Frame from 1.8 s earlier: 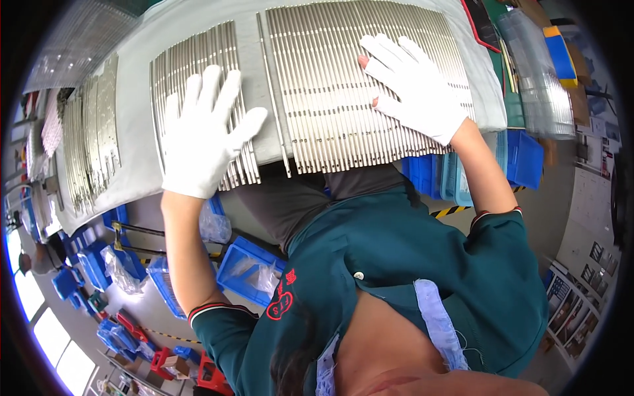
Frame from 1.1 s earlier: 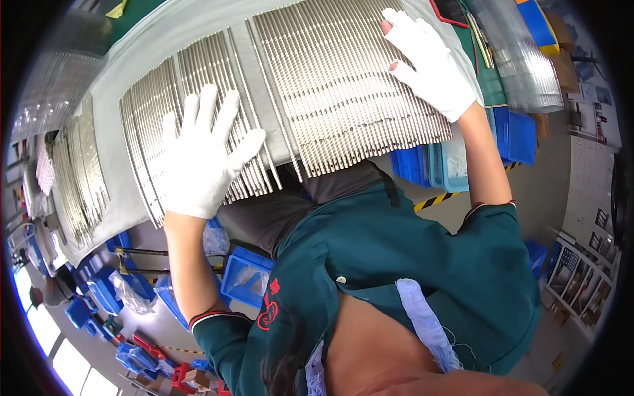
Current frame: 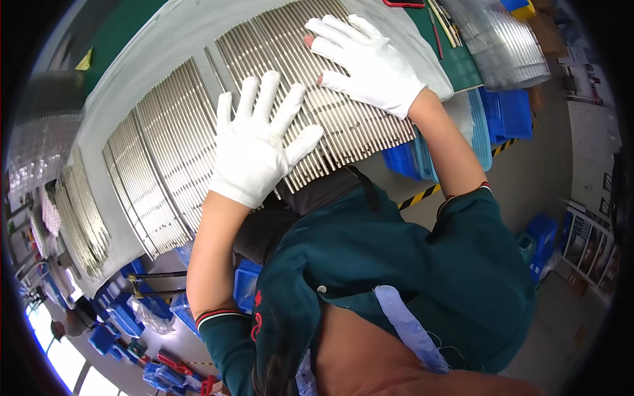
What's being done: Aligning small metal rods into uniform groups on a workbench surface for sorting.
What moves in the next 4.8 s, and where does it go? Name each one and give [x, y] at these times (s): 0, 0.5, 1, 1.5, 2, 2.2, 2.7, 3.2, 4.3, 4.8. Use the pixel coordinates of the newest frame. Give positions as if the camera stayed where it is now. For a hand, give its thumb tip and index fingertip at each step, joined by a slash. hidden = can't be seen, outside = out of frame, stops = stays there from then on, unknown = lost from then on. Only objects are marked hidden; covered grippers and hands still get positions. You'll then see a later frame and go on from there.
large batch of metal rods: [272, 114] [264, 117] [286, 95] [272, 96] [243, 118] [231, 120] [237, 117] [244, 117] [238, 119] [236, 127]
left hand: [315, 133]/[294, 86] [354, 116]/[331, 69] [371, 118]/[360, 66] [326, 131]/[316, 84] [274, 190]/[240, 149] [277, 192]/[234, 150] [278, 191]/[236, 150] [275, 192]/[233, 152] [280, 190]/[238, 150] [266, 188]/[228, 153]
right hand: [319, 74]/[311, 40] [323, 68]/[314, 42] [370, 26]/outside [334, 38]/[334, 4] [298, 104]/[273, 66] [285, 115]/[258, 82] [315, 81]/[293, 44] [278, 95]/[252, 59] [325, 70]/[302, 32] [248, 124]/[220, 94]

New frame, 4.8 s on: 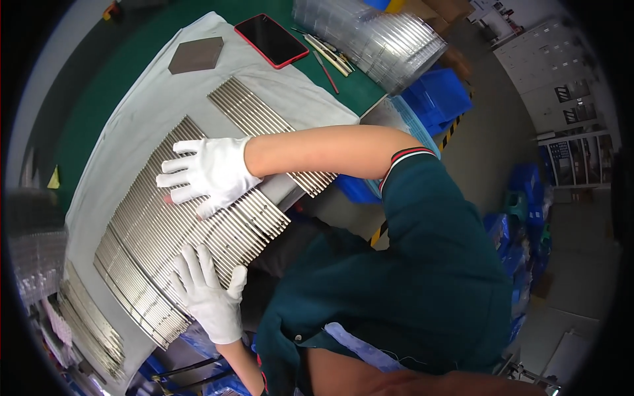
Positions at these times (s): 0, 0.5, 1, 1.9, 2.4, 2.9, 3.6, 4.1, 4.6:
large batch of metal rods: [193, 223] [190, 218] [191, 214] [188, 226] [181, 230] [178, 236] [173, 239] [165, 238] [169, 242]
left hand: [237, 266]/[195, 246] [239, 265]/[196, 246] [243, 264]/[198, 245] [250, 259]/[201, 242] [252, 259]/[202, 239] [245, 269]/[190, 252] [233, 283]/[187, 266] [237, 273]/[190, 258] [233, 278]/[188, 264]
right hand: [201, 218]/[171, 198] [209, 202]/[180, 183] [219, 190]/[189, 171] [210, 188]/[177, 169] [192, 210]/[160, 188] [193, 214]/[158, 198] [200, 206]/[164, 193] [189, 216]/[155, 197] [182, 205]/[151, 190]

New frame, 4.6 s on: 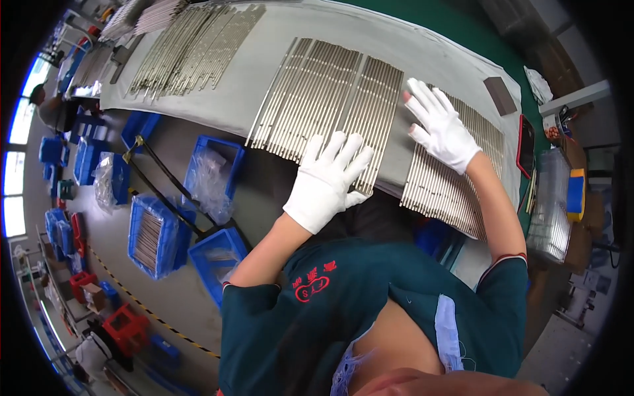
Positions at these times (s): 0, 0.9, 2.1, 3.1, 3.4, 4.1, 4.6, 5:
large batch of metal rods: [371, 124] [375, 136] [361, 130] [383, 129] [386, 131] [388, 126] [406, 133] [411, 139]
left hand: [361, 197]/[365, 150] [317, 184]/[315, 133] [274, 176]/[244, 141] [267, 172]/[231, 139] [265, 169]/[228, 139] [277, 170]/[240, 134] [335, 172]/[318, 120] [376, 203]/[379, 142]
right hand: [408, 128]/[406, 94] [376, 122]/[369, 85] [297, 108]/[290, 72] [328, 113]/[323, 76] [320, 108]/[311, 74] [323, 118]/[307, 87] [391, 199]/[388, 157] [380, 212]/[391, 164]

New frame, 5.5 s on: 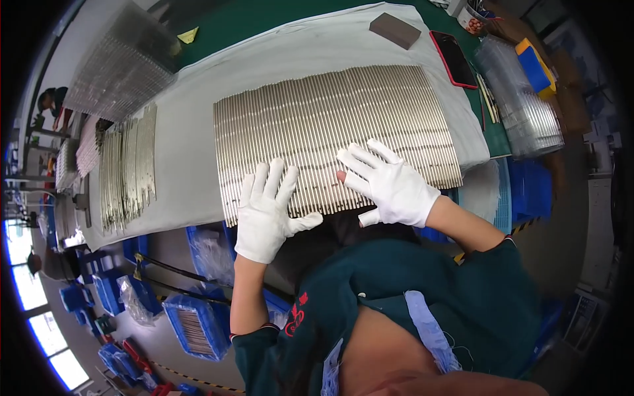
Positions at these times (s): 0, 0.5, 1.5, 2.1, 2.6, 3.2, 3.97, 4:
large batch of metal rods: [335, 137] [338, 135] [352, 132] [359, 130] [358, 130] [326, 136] [294, 142] [294, 142]
left hand: [320, 217]/[291, 169] [341, 217]/[316, 161] [340, 207]/[319, 172] [359, 212]/[337, 163] [370, 210]/[350, 162] [352, 211]/[335, 161] [286, 223]/[244, 189] [281, 223]/[240, 191]
right hand: [359, 220]/[340, 175] [356, 217]/[337, 172] [357, 222]/[342, 179] [392, 209]/[381, 160] [368, 211]/[358, 165] [354, 211]/[345, 164] [373, 160]/[365, 124] [374, 160]/[365, 123]

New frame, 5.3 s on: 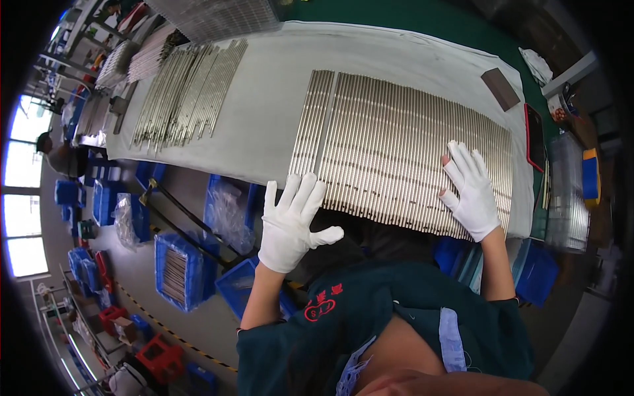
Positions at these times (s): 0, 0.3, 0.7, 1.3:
small group of metal rods: [311, 127] [303, 127] [283, 128] [283, 128]
left hand: [342, 231]/[317, 182] [326, 226]/[295, 179] [351, 235]/[324, 185] [338, 228]/[307, 182]

